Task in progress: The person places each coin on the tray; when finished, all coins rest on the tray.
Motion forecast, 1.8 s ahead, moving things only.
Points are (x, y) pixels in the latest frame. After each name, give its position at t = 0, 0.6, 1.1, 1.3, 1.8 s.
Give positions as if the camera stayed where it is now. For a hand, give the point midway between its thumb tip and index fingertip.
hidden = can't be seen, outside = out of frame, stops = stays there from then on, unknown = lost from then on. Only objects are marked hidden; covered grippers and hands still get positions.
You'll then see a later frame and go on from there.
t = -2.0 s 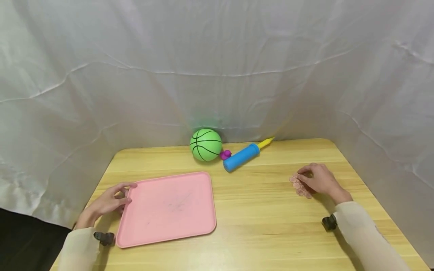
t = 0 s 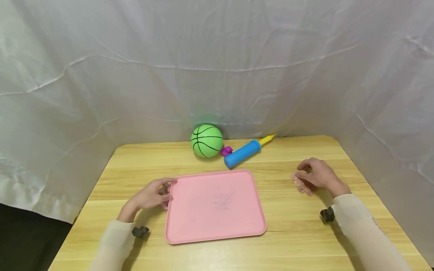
pink plastic tray: (215, 205) (227, 204) (229, 203) stops
copper coin: hidden (298, 172) (296, 170) (291, 170) (268, 171)
left hand: (177, 190) (187, 187) (189, 186) stops
right hand: (298, 172) (299, 172) (295, 169) (291, 166) (269, 168)

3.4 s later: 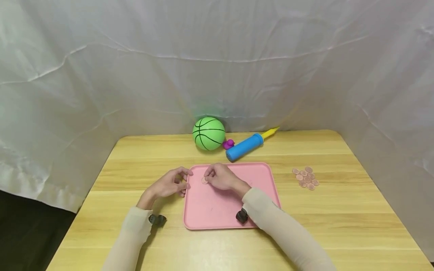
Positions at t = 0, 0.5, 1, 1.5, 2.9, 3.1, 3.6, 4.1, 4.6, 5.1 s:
right hand: (206, 179) (205, 178) (205, 177) (207, 177) (274, 162) (281, 162) (294, 167) (295, 170) (296, 171) (297, 175)

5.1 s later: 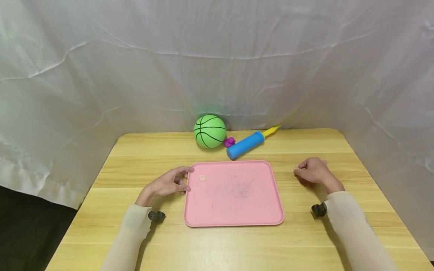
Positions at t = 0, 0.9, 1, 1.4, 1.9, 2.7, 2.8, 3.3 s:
copper coin: (296, 168) (282, 166) (278, 166) (258, 168) (235, 176) (212, 177) stops
right hand: (298, 173) (284, 162) (281, 162) (261, 166) (237, 173) (213, 173) (213, 173) (216, 170)

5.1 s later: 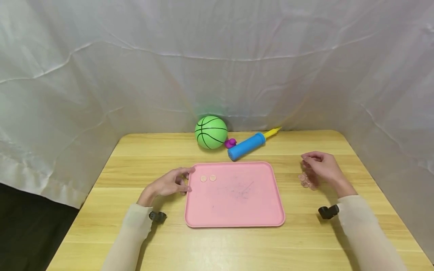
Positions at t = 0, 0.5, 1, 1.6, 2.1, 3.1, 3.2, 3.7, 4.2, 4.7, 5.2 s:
copper coin: hidden hidden (309, 170) (308, 169) (299, 161) (255, 163) (250, 164) (236, 169) (225, 176) (221, 177) (221, 179)
right hand: (304, 156) (313, 160) (308, 165) (305, 166) (300, 158) (258, 159) (254, 160) (238, 164) (227, 170) (221, 172) (222, 171)

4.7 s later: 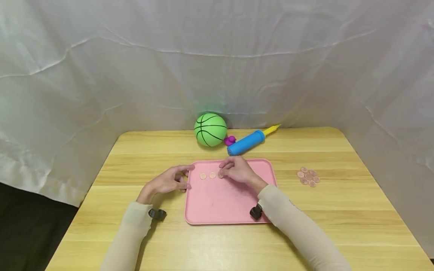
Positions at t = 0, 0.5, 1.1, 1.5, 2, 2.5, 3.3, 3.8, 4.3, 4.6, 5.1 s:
right hand: (221, 170) (221, 169) (235, 166) (251, 166) (278, 168) (293, 164) (303, 167) (302, 169) (302, 166) stops

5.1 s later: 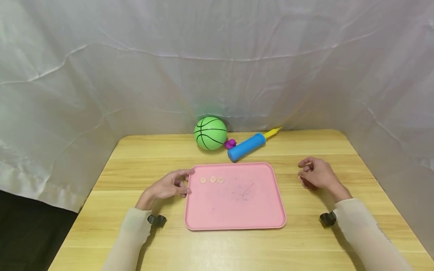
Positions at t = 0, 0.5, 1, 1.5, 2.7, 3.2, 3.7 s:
copper coin: (301, 175) (299, 173) (278, 171) (255, 177) (231, 178) stops
right hand: (300, 170) (297, 167) (278, 165) (255, 171) (230, 174) (231, 172) (238, 171)

